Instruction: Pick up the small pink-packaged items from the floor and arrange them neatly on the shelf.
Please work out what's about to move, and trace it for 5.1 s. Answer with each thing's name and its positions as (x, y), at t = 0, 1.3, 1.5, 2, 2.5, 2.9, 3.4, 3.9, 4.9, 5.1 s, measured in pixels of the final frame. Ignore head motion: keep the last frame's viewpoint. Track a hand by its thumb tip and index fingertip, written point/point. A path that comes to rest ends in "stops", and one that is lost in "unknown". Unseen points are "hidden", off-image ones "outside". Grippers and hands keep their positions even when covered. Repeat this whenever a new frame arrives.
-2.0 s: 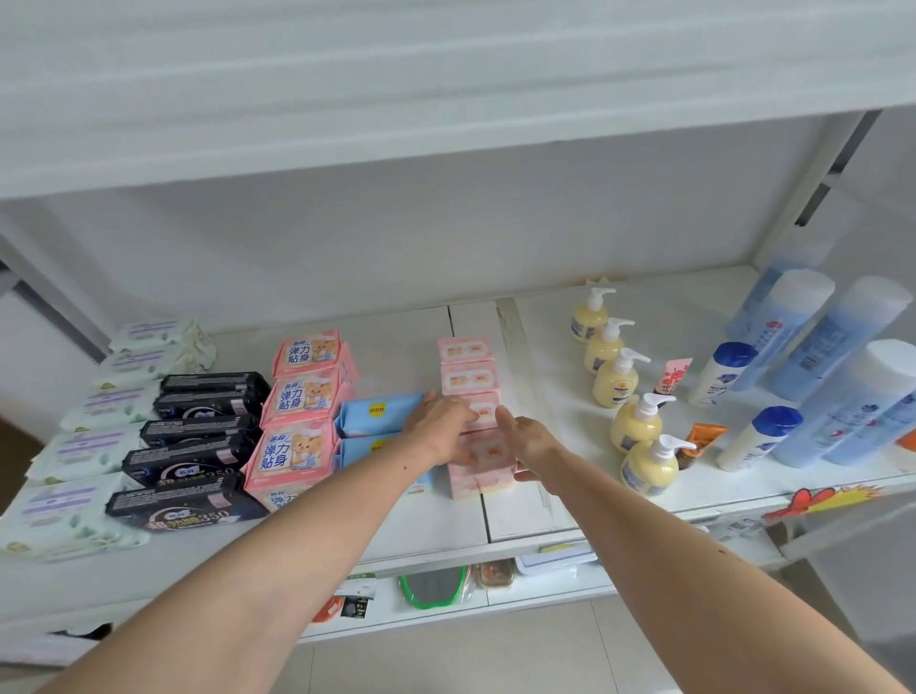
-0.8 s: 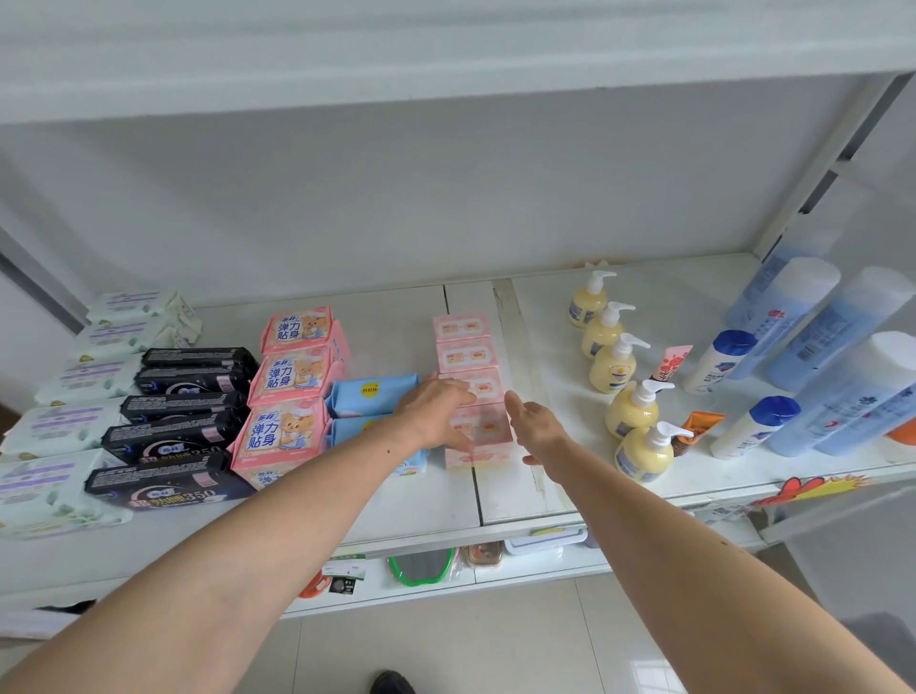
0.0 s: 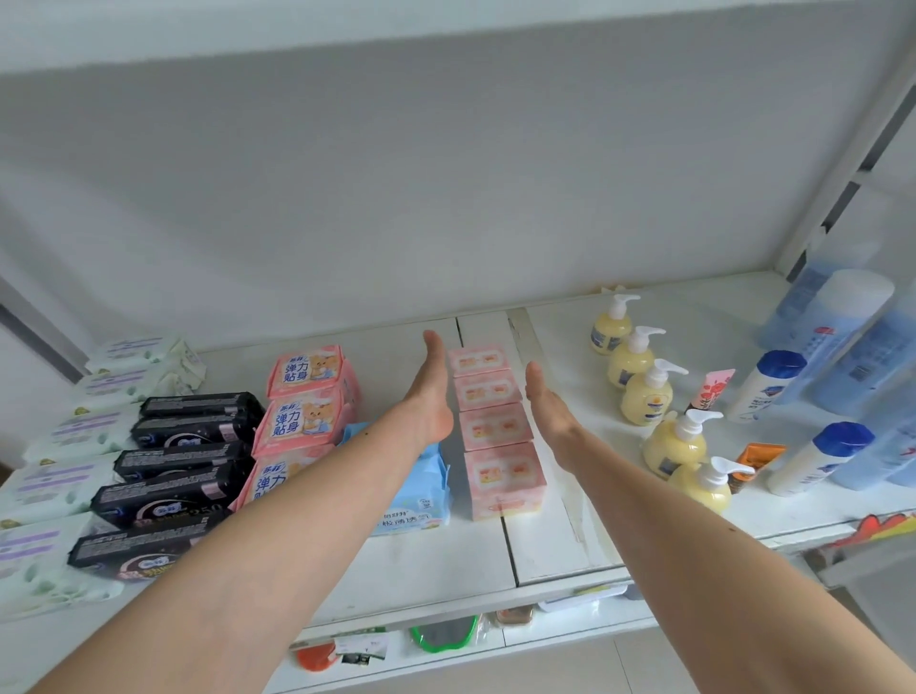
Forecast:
left hand: (440, 327)/(452, 364) (455, 321)/(475, 357) (490, 374)/(482, 361) (488, 450)/(499, 411) (491, 458)/(499, 411) (489, 452)/(496, 399) (483, 453)/(489, 400) (413, 436)/(413, 380) (370, 508)/(366, 410) (367, 509)/(369, 406)
right hand: (536, 366)/(512, 391) (519, 342)/(506, 362) (510, 403)/(529, 384) (510, 457)/(529, 455) (519, 452)/(534, 475) (517, 435)/(543, 421) (517, 438)/(526, 401) (464, 431)/(481, 387) (394, 508)/(397, 409) (393, 498)/(406, 398)

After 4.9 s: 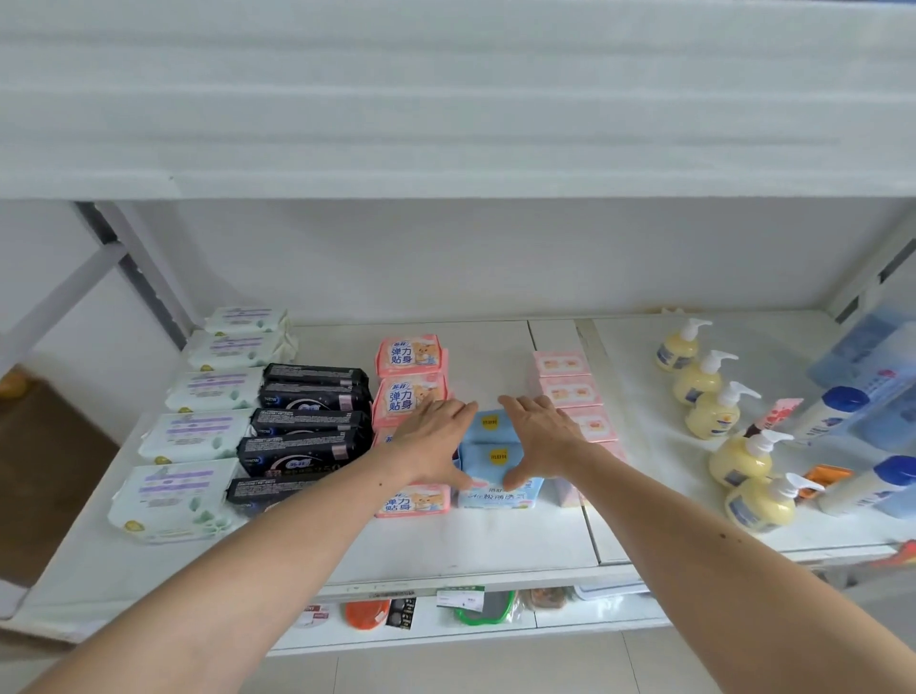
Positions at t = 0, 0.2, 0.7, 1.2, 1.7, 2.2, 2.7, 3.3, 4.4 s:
left hand: (483, 484)/(476, 398) (481, 484)/(480, 395) (527, 460)/(509, 387) (469, 470)/(436, 397) (418, 452)/(400, 405) (425, 424)/(398, 389) (423, 424)/(394, 391) (377, 460)/(340, 401) (305, 507)/(290, 418)
right hand: (502, 486)/(501, 400) (504, 477)/(512, 391) (580, 411)/(592, 388) (497, 404)/(502, 375) (420, 388)/(422, 358) (410, 372)/(405, 349) (407, 366)/(411, 376) (349, 371)/(346, 349) (297, 399)/(303, 378)

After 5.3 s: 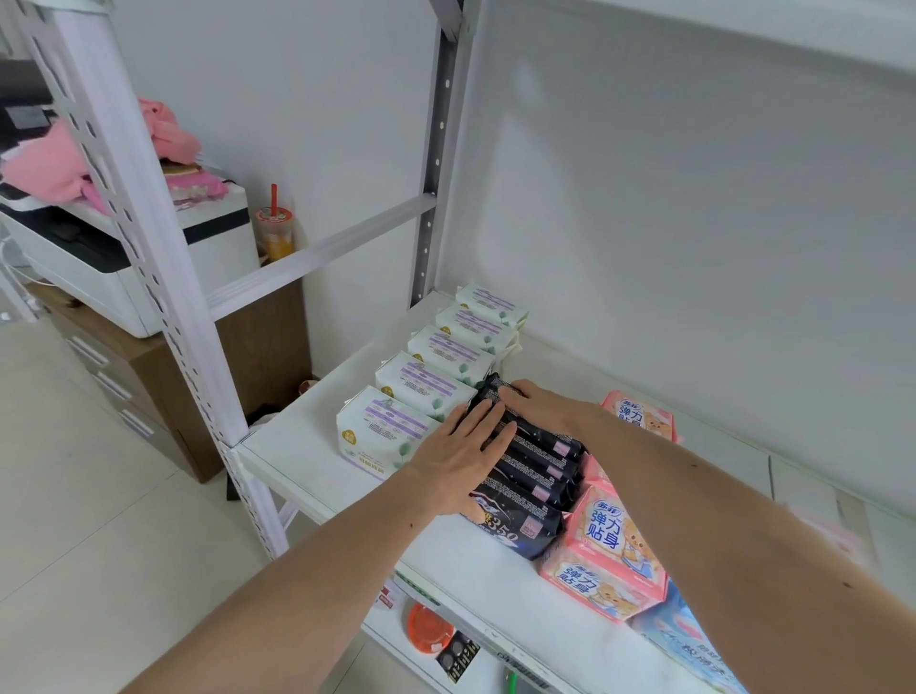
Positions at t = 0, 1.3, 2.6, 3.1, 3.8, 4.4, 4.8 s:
left hand: (482, 510)/(513, 415) (485, 516)/(508, 416) (412, 295)/(422, 307) (435, 273)/(453, 295) (448, 287)/(469, 308) (419, 307)/(444, 327) (397, 323)/(431, 340)
right hand: (494, 386)/(505, 385) (516, 377)/(531, 382) (483, 327)/(519, 324) (471, 311)/(508, 300) (477, 314)/(508, 308) (460, 325)/(490, 318) (428, 350)/(463, 337)

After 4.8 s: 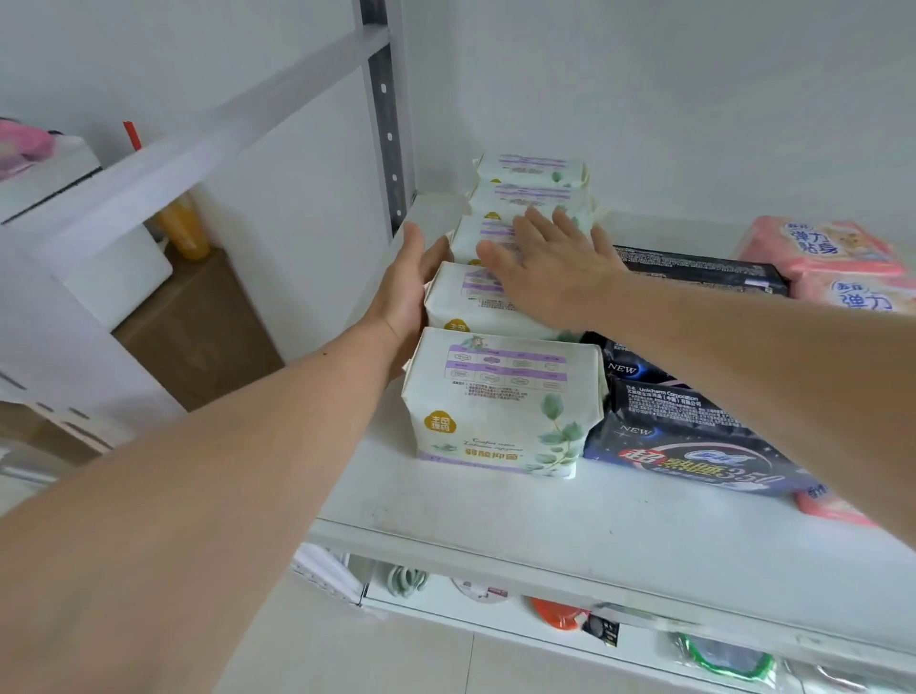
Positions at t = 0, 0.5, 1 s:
right hand: (486, 244)/(518, 215) (487, 252)/(521, 213) (502, 228)/(539, 187)

